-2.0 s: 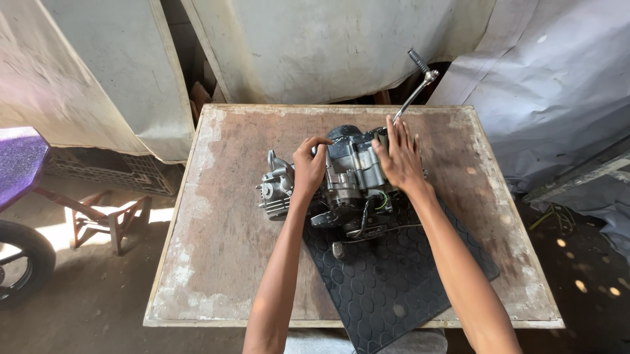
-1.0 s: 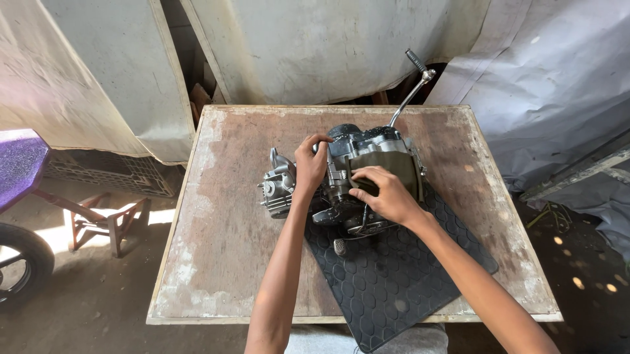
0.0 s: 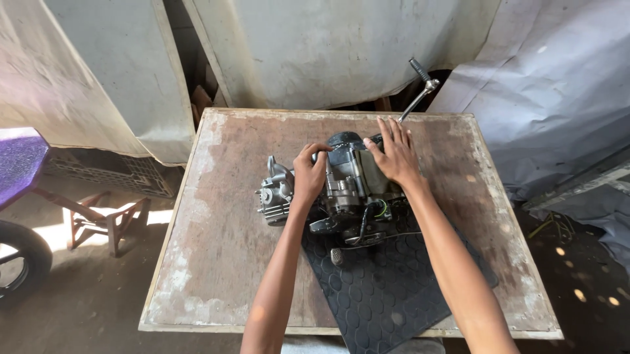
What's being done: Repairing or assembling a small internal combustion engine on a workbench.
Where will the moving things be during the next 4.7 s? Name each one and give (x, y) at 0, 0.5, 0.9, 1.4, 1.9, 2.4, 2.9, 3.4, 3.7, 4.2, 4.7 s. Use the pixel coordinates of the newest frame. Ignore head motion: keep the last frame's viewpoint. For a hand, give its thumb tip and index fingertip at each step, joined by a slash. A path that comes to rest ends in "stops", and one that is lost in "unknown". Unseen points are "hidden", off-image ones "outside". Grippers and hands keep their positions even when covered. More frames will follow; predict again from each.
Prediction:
olive green cloth: (382, 173) (398, 181) (387, 160) (397, 181) (386, 167) (398, 164) (390, 156) (390, 154) (404, 160) (390, 148) (399, 154)
right hand: (365, 141)/(379, 119) (353, 173)/(371, 137) (380, 130)/(396, 107) (372, 163)/(375, 144) (374, 142)/(390, 119) (400, 141)/(413, 132) (381, 142)/(401, 121) (392, 133)/(405, 119) (400, 153)/(408, 133) (382, 137)/(400, 118) (398, 134)/(409, 126)

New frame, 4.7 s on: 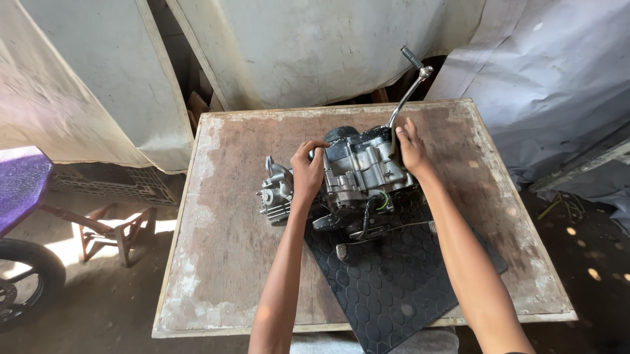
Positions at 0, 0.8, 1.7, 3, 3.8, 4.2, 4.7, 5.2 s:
olive green cloth: (397, 148) (390, 141) (397, 152) (400, 156) (407, 153) (402, 152) (392, 143) (415, 174)
right hand: (395, 127)/(406, 118) (389, 118)/(404, 108) (378, 135)/(392, 115) (378, 142)/(388, 121) (395, 141)/(406, 128) (385, 145)/(399, 122) (383, 120)/(395, 107) (381, 174)/(390, 138)

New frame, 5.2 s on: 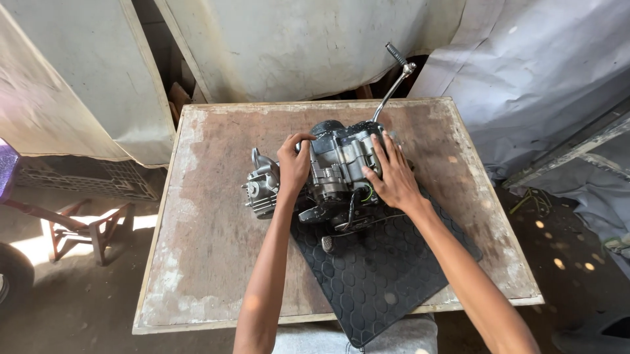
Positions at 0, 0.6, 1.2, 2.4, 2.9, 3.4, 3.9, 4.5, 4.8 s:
olive green cloth: (396, 169) (391, 149) (395, 165) (391, 164) (393, 170) (397, 152) (387, 169) (381, 148) (361, 133)
left hand: (306, 144)/(318, 140) (305, 142)/(317, 139) (307, 141)/(319, 137) (310, 141)/(320, 137) (309, 140)/(321, 135) (310, 139)/(321, 135) (323, 140)/(326, 130) (396, 163)/(374, 137) (375, 144)/(354, 120)
right hand: (362, 169)/(371, 134) (346, 120)/(359, 96) (357, 146)/(370, 124) (344, 150)/(360, 125) (352, 174)/(357, 148) (361, 127)/(352, 119) (371, 147)/(384, 128) (388, 136)/(389, 137) (396, 146)/(390, 139)

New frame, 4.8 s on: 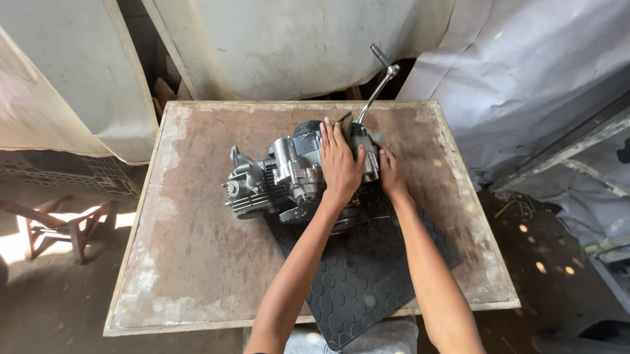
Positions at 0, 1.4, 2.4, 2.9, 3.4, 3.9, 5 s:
olive green cloth: (344, 136) (345, 140) (330, 153) (335, 161) (321, 146) (337, 155) (328, 138)
left hand: (359, 147)/(337, 122) (339, 114)/(335, 113) (369, 149)/(347, 134) (369, 161)/(337, 136) (355, 142)/(327, 121) (371, 160)/(338, 135) (368, 139)/(342, 128)
right hand: (381, 149)/(376, 142) (388, 180)/(389, 149) (385, 181)/(390, 152) (381, 183)/(390, 155) (382, 181)/(390, 155) stops

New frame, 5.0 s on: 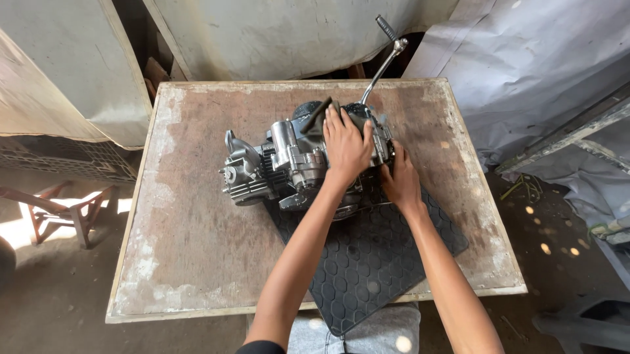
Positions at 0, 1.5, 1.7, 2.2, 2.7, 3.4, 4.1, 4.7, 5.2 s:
olive green cloth: (327, 120) (328, 124) (338, 148) (322, 117) (337, 146) (321, 113) (325, 125) (329, 134) (318, 107)
left hand: (370, 121)/(342, 109) (367, 143)/(344, 118) (376, 178)/(351, 142) (366, 125)/(338, 106) (379, 180)/(350, 143) (367, 131)/(342, 109) (374, 146)/(344, 119) (369, 173)/(349, 139) (366, 118)/(334, 100)

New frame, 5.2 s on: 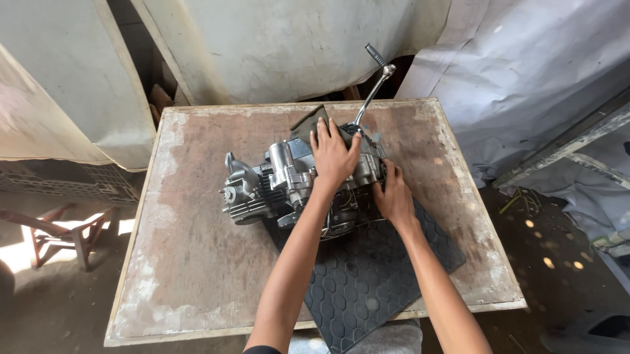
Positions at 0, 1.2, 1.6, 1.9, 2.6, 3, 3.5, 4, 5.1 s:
olive green cloth: (315, 126) (319, 131) (325, 148) (329, 153) (324, 146) (328, 150) (316, 142) (328, 157) (325, 140)
left hand: (361, 135)/(330, 119) (367, 140)/(334, 124) (371, 178)/(341, 146) (376, 184)/(346, 157) (361, 156)/(338, 136) (368, 171)/(341, 146) (360, 145)/(331, 123) (372, 182)/(342, 155) (375, 162)/(340, 129)

